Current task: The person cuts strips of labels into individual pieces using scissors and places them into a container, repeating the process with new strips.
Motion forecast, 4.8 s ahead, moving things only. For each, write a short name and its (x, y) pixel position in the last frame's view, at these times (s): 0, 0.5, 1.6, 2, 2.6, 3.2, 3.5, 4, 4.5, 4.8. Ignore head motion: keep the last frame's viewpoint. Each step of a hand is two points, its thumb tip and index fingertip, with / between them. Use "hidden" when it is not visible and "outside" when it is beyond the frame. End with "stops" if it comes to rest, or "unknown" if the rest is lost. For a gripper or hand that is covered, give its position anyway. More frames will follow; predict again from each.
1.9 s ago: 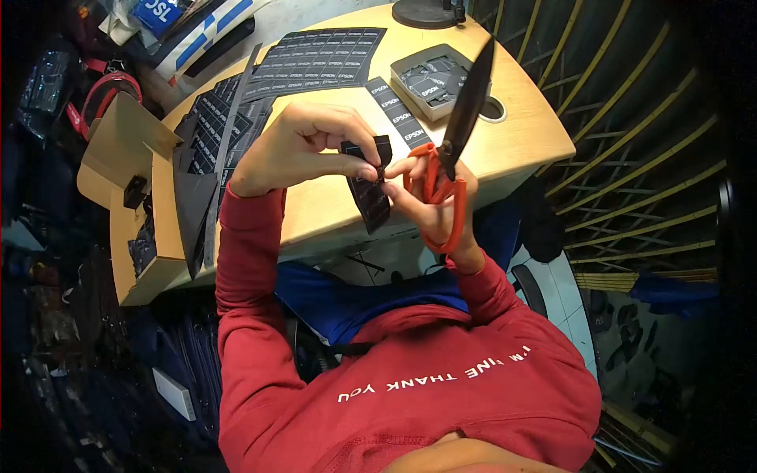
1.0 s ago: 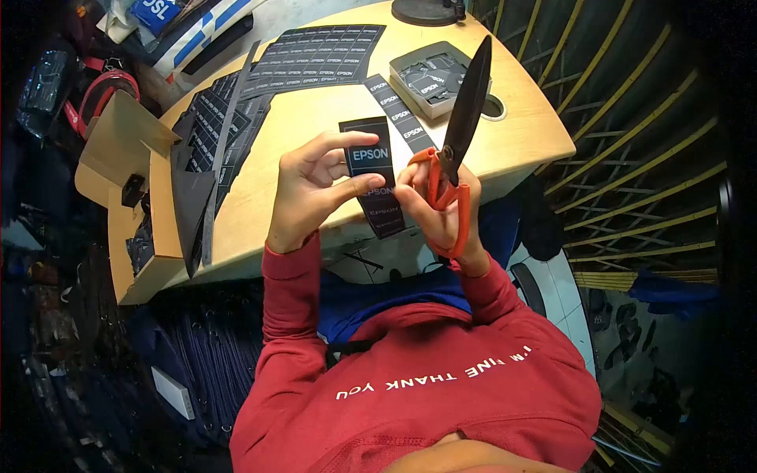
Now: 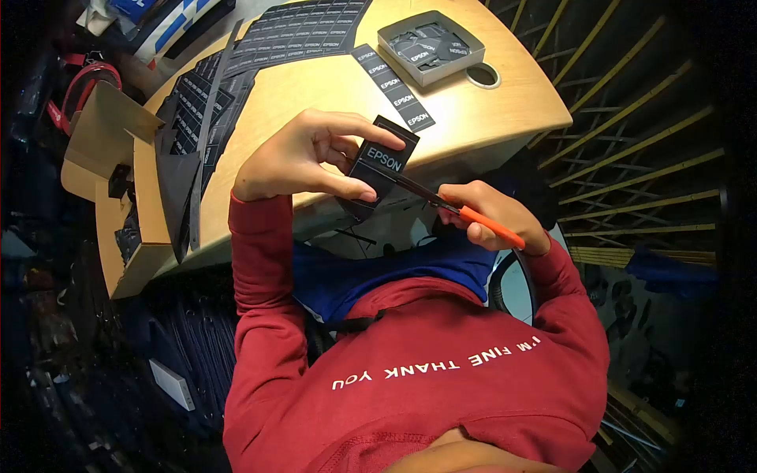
orange-handled scissors: (447, 206) (445, 204) (437, 202) (478, 196) (490, 176) (469, 119) (465, 113) (451, 187) (446, 202) (445, 202)
black EPSON label strip: (376, 171) (381, 171) (383, 169) (385, 121) (387, 81) (393, 165) (393, 151) (355, 143) (376, 173) (378, 175)
left hand: (368, 202)/(397, 145) (368, 201)/(396, 148) (375, 196)/(404, 140) (414, 83)/(433, 38) (408, 53)/(406, 14) (404, 150)/(390, 105) (400, 176)/(396, 135) (367, 169)/(365, 103) (373, 209)/(392, 146) (377, 211)/(399, 146)
right hand: (465, 231)/(456, 219) (463, 228)/(459, 222) (444, 220)/(463, 223) (493, 210)/(491, 226) (484, 201)/(490, 211) (405, 164)/(429, 141) (404, 157)/(424, 144) (466, 227)/(455, 203) (461, 225)/(458, 219) (459, 224)/(460, 221)

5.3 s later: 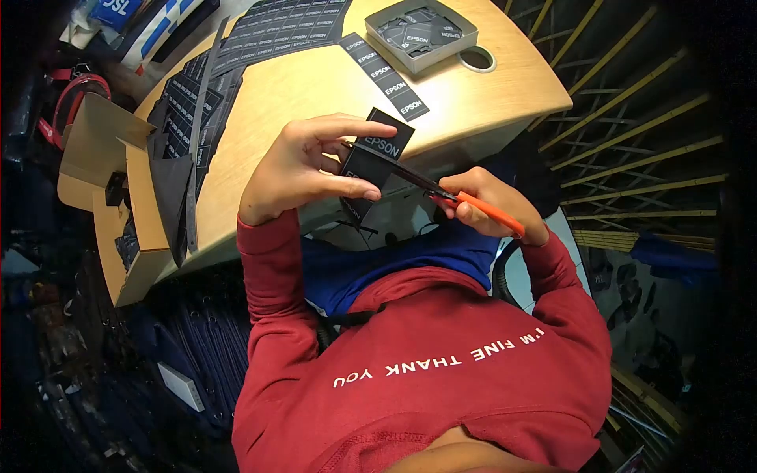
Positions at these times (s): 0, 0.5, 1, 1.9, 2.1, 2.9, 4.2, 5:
orange-handled scissors: (438, 192) (453, 188) (485, 182) (496, 123) (482, 106) (460, 173) (443, 196) (442, 195)
black EPSON label strip: (370, 167) (359, 168) (385, 57) (408, 114) (411, 134) (355, 126) (376, 168) (376, 166)
single black EPSON label: hidden (388, 103) (411, 21) hidden hidden hidden hidden hidden
left hand: (372, 201)/(389, 133) (377, 169)/(391, 101) (412, 36)/(419, 8) (428, 101)/(425, 79) (423, 143)/(431, 101) (364, 138)/(362, 81) (379, 188)/(400, 136) (380, 187)/(400, 128)
right hand: (449, 211)/(460, 212) (453, 207)/(474, 208) (499, 202)/(498, 214) (455, 149)/(471, 146) (431, 147)/(448, 136) (474, 218)/(460, 190) (458, 211)/(458, 217) (454, 210)/(466, 218)

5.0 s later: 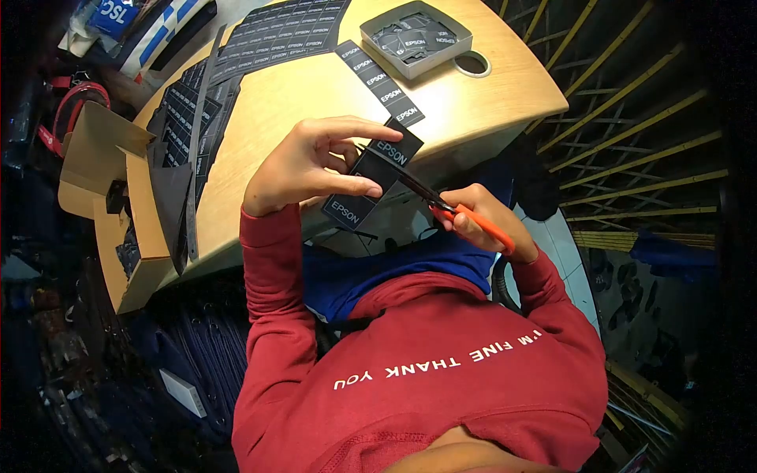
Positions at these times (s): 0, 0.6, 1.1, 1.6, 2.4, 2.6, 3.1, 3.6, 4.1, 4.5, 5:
orange-handled scissors: (438, 202) (464, 195) (481, 189) (465, 165) (455, 200) (454, 204) (453, 205) (448, 202) (446, 203) (477, 195) (494, 196)
black EPSON label strip: (371, 175) (371, 118) (383, 59) (390, 120) (365, 146) (387, 165) (393, 174) (394, 173) (393, 170) (393, 88) hidden
left hand: (376, 196)/(394, 137) (391, 113)/(403, 64) (403, 45)/(396, 16) (401, 142)/(398, 90) (364, 188)/(373, 108) (381, 198)/(396, 129) (385, 207)/(410, 140) (383, 206)/(409, 140) (386, 200)/(410, 136) (405, 88)/(411, 62) (409, 38)/outside
right hand: (450, 217)/(463, 224) (469, 209)/(478, 224) (488, 206)/(485, 223) (460, 207)/(467, 189) (475, 231)/(463, 217) (480, 232)/(459, 218) (469, 231)/(461, 223) (467, 223)/(466, 223) (451, 224)/(471, 222) (486, 205)/(487, 225) (507, 205)/(497, 227)

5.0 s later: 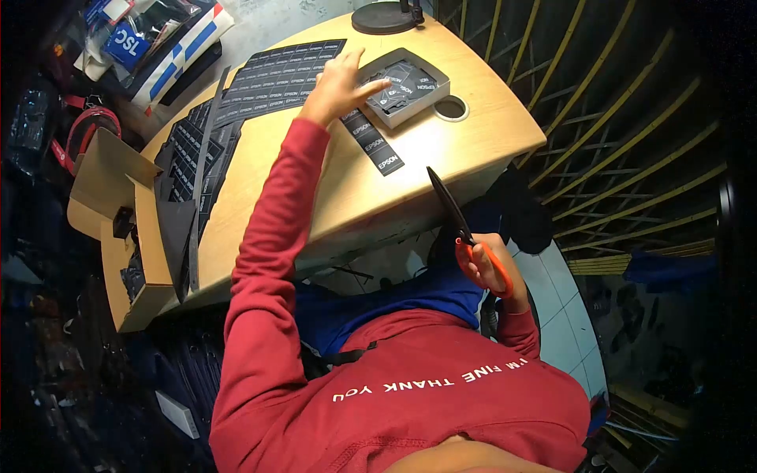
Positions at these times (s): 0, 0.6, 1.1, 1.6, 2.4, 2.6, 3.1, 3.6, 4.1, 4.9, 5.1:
orange-handled scissors: (466, 235) (441, 209) (445, 209) (434, 224) (428, 255) (425, 262) (413, 258) (411, 256) (409, 257) (447, 237) (461, 235)
black EPSON label strip: (369, 137) (368, 136) (388, 189) (380, 221) (341, 237) (337, 236) (357, 240) (360, 243) (359, 243) (352, 220) (374, 154)
single black EPSON label: hidden hidden hidden hidden hidden hidden hidden hidden hidden (358, 141) (390, 85)
left hand: (389, 88)/(365, 48) (395, 207)/(387, 178) (400, 249)/(405, 241) (377, 241)/(364, 215) (355, 262)/(337, 202) (346, 261)/(330, 192) (351, 276)/(359, 207) (350, 281)/(365, 214) (350, 280)/(365, 213) (364, 196)/(372, 132) (394, 120)/(394, 65)
right hand: (476, 243)/(472, 264) (443, 218)/(442, 243) (421, 221)/(425, 237) (400, 252)/(413, 252) (435, 296)/(426, 263) (437, 299)/(437, 269) (433, 290)/(435, 267) (431, 283)/(439, 266) (426, 279)/(446, 265) (451, 259)/(470, 259) (468, 248)/(476, 262)

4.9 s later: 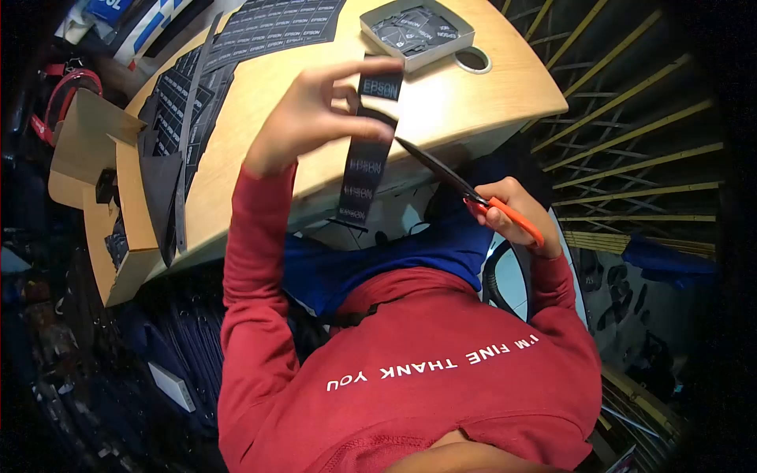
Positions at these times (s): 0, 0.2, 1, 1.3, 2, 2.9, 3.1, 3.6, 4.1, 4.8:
orange-handled scissors: (471, 194) (487, 193) (480, 121) (465, 109) (443, 182) (437, 206) (436, 205) (433, 206) (432, 207) (469, 201)
black EPSON label strip: (364, 168) (389, 98) (409, 125) (400, 148) (337, 154) (365, 193) (365, 194) (365, 193) (364, 191) (379, 74)
single black EPSON label: (381, 78) (414, 25) hidden hidden hidden hidden hidden hidden hidden hidden
left hand: (385, 140)/(397, 69) (417, 62)/(419, 6) (415, 128)/(401, 72) (416, 142)/(383, 80) (347, 177)/(333, 113) (366, 219)/(382, 157) (364, 221)/(382, 160) (367, 220)/(383, 158) (367, 218)/(382, 156) (400, 57)/(404, 19)
right hand: (479, 219)/(491, 220) (498, 208)/(497, 224) (434, 160)/(452, 143) (405, 147)/(426, 133) (474, 212)/(452, 199) (455, 230)/(456, 223) (458, 230)/(458, 223) (454, 230)/(461, 222) (435, 232)/(458, 227) (464, 217)/(478, 226)

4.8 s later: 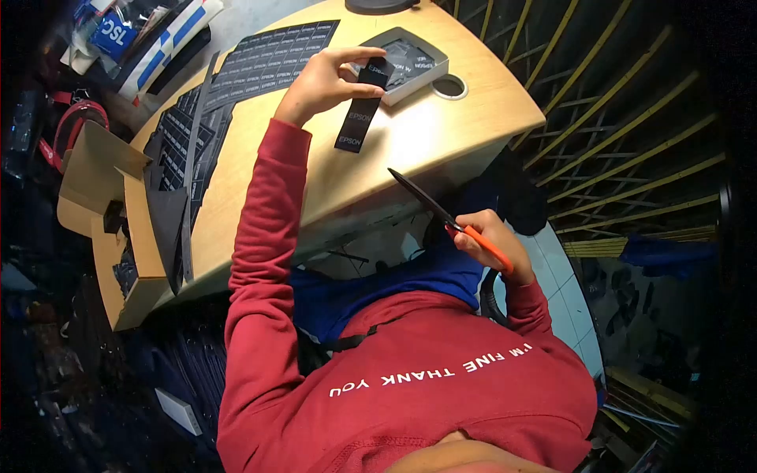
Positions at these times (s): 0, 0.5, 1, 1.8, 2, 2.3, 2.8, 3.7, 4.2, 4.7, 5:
orange-handled scissors: (452, 222) (449, 213) (431, 165) (403, 175) (408, 205) (416, 225) (412, 246) (409, 245) (409, 245) (412, 243) (432, 218)
black EPSON label strip: (361, 111) (364, 98) (370, 160) (347, 197) (329, 203) (320, 215) (340, 239) (345, 241) (344, 241) (341, 242) (344, 236)
single black EPSON label: hidden hidden hidden hidden hidden hidden hidden hidden hidden (350, 203) (344, 181)
left hand: (378, 94)/(380, 57) (384, 76)/(376, 48) (375, 134)/(371, 124) (353, 211)/(341, 169) (337, 218)/(319, 165) (326, 229)/(309, 173) (337, 261)/(343, 205) (340, 266)/(352, 211) (338, 263)/(350, 211) (339, 259)/(349, 204) (346, 233)/(343, 181)
right hand: (447, 238)/(464, 245) (445, 231)/(464, 241) (405, 198)/(419, 197) (382, 208)/(389, 202) (407, 247)/(408, 218) (423, 261)/(425, 234) (432, 276)/(428, 257) (423, 266)/(440, 257) (415, 268)/(443, 257) (412, 270)/(444, 255) (425, 244)/(439, 243)

